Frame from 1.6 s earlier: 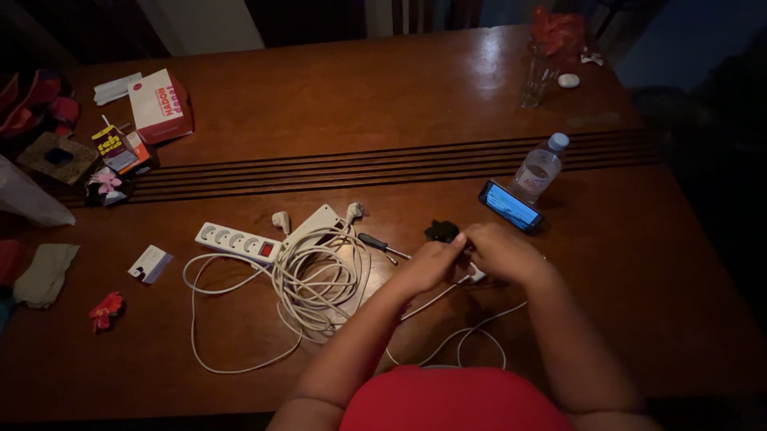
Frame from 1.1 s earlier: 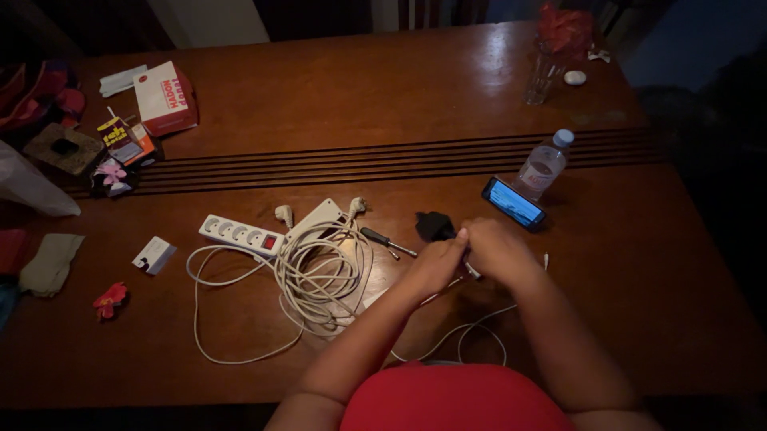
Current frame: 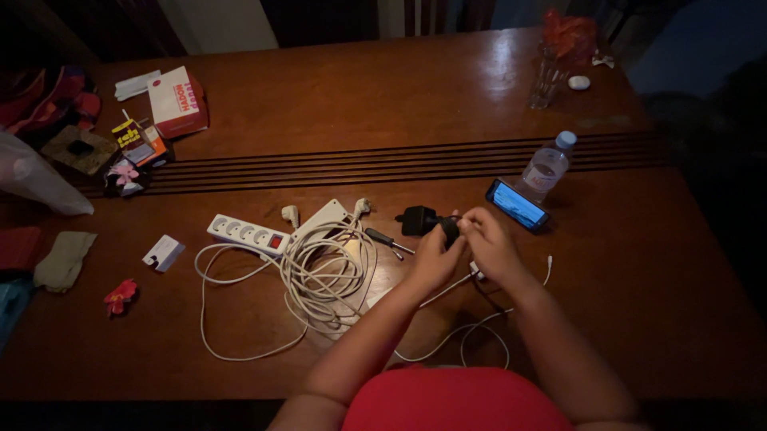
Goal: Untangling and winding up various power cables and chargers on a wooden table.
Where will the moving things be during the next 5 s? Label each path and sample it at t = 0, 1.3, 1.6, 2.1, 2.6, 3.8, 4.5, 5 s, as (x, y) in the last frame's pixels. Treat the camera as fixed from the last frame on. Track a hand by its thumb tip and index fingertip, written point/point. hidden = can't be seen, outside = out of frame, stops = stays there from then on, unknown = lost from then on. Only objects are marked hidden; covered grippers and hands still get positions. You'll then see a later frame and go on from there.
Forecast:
left hand: (464, 236)/(457, 219) (452, 227)/(461, 223) (457, 229)/(461, 214) (459, 237)/(455, 220) (457, 253)/(465, 219) (463, 231)/(466, 211) (458, 229)/(471, 223) (463, 228)/(477, 224)
right hand: (464, 222)/(463, 225) (460, 229)/(448, 220) (463, 228)/(450, 217) (464, 229)/(454, 221) (467, 232)/(458, 227) (459, 245)/(460, 232) (462, 245)/(457, 248) (465, 245)/(458, 248)

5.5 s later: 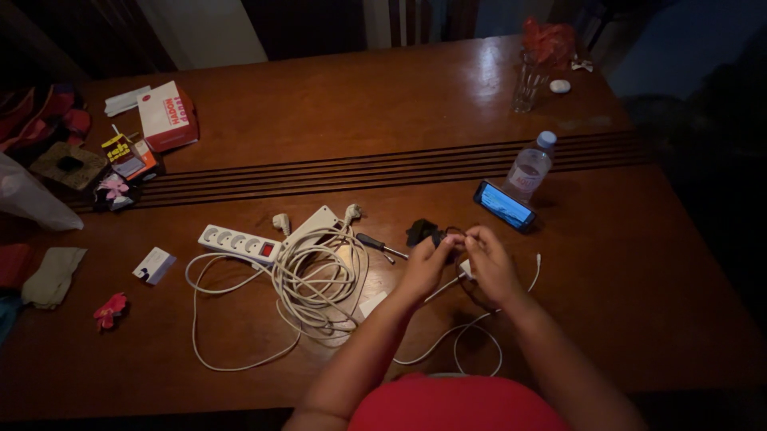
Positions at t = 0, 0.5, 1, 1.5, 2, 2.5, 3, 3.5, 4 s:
black power adapter with thin black cord: (423, 233) (420, 235) (418, 229) (417, 236) (441, 257) (426, 242) (425, 238) (430, 229) (454, 220)
left hand: (449, 238)/(462, 239) (440, 234)/(454, 239) (437, 228)/(449, 235) (427, 223)/(447, 234) (445, 248)/(472, 278) (424, 224)/(452, 233) (425, 223)/(449, 222) (426, 214)/(452, 214) (445, 206)/(477, 231)
right hand: (469, 238)/(463, 237) (470, 245)/(466, 223) (446, 273)/(444, 241) (443, 262)/(440, 269) (473, 219)/(461, 230) (455, 257)/(449, 269) (444, 270)/(444, 270) (462, 256)/(447, 238) (483, 223)/(473, 222)

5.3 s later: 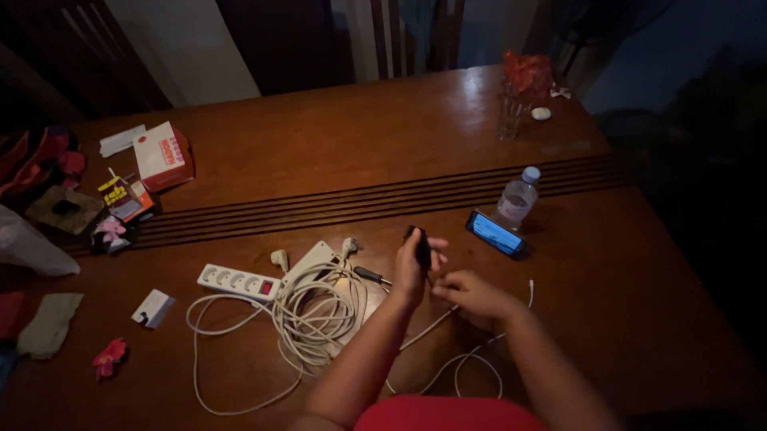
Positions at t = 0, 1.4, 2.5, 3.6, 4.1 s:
black power adapter with thin black cord: (419, 245) (448, 259) (423, 254) (428, 260) (433, 252)
left hand: (414, 230)/(443, 245) (447, 251)/(462, 281) (443, 248)/(460, 251) (437, 249)/(462, 251) (447, 244)/(456, 234)
right hand: (436, 294)/(437, 297) (469, 272)/(464, 267) (460, 286)/(450, 272) (462, 259)/(458, 269) (457, 278)/(457, 285)

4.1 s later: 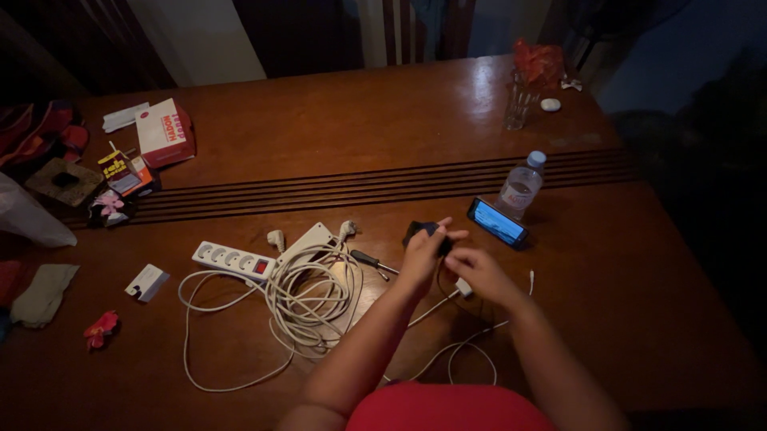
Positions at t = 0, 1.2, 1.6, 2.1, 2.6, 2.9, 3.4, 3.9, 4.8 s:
black power adapter with thin black cord: (425, 235) (434, 243) (423, 243) (418, 229) (412, 224) (414, 221) (416, 225) (422, 243) (437, 239)
left hand: (440, 227)/(451, 218) (459, 248)/(461, 276) (447, 238)/(464, 263) (424, 219)/(444, 210) (426, 215)/(438, 206) (437, 221)/(437, 204) (446, 229)/(450, 213) (440, 235)/(462, 251) (424, 229)/(471, 243)
right hand: (448, 262)/(448, 269) (464, 261)/(463, 248) (458, 248)/(456, 248) (441, 247)/(441, 224) (443, 252)/(447, 244) (443, 259)/(447, 246) (443, 261)/(440, 256) (454, 242)/(448, 256) (462, 245)/(455, 259)

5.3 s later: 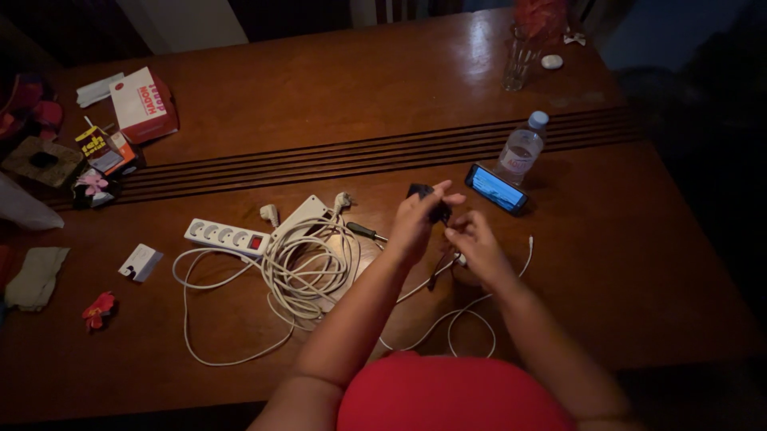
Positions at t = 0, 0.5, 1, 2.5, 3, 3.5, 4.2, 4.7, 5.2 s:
black power adapter with thin black cord: (427, 199) (422, 198) (421, 210) (438, 209) (439, 208) (409, 201) (413, 194) (415, 191) (419, 197)
left hand: (436, 190)/(448, 181) (443, 198)/(450, 183) (425, 191)/(452, 191) (447, 205)/(462, 237) (465, 222)/(460, 246) (443, 206)/(450, 201) (436, 191)/(451, 179) (437, 192)/(444, 173) (439, 191)/(446, 180)
right hand: (451, 231)/(455, 222) (448, 230)/(449, 221) (451, 230)/(448, 244) (464, 223)/(459, 222) (462, 236)/(463, 231) (451, 213)/(440, 199) (449, 213)/(440, 183) (454, 218)/(449, 206) (449, 219)/(448, 217)

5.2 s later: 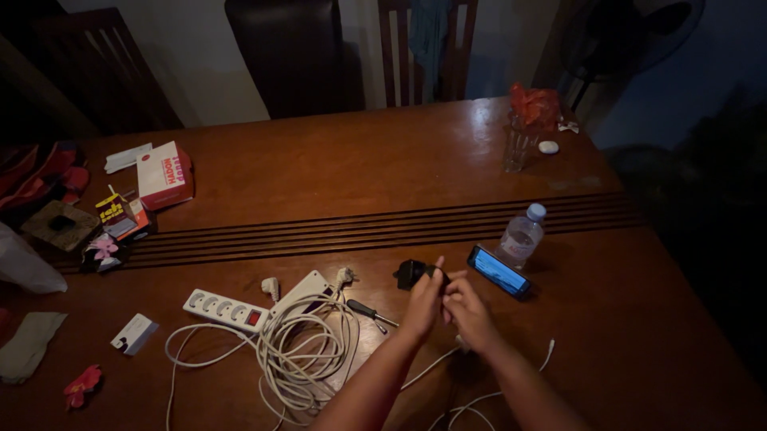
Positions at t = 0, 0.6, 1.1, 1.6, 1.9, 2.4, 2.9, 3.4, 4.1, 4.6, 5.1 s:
black power adapter with thin black cord: (416, 274) (419, 272) (421, 287) (425, 290) (428, 292) (417, 278) (420, 295) (434, 301) (423, 277) (433, 291) (437, 278)
left hand: (435, 271)/(442, 258) (412, 258)/(440, 254) (407, 266)/(437, 311) (450, 301)/(451, 322) (440, 293)/(450, 321) (436, 281)/(453, 294) (437, 289)/(458, 288) (452, 307)/(473, 326) (417, 262)/(450, 260) (459, 308)/(465, 324) (435, 264)/(463, 265)
right hand: (446, 298)/(444, 295) (439, 301)/(430, 295) (454, 305)/(450, 302) (454, 305)/(450, 295) (458, 300)/(453, 291) (455, 337)/(437, 325) (455, 302)/(446, 312) (472, 282)/(464, 293) (443, 303)/(438, 314) (470, 281)/(460, 293) (447, 308)/(442, 319)

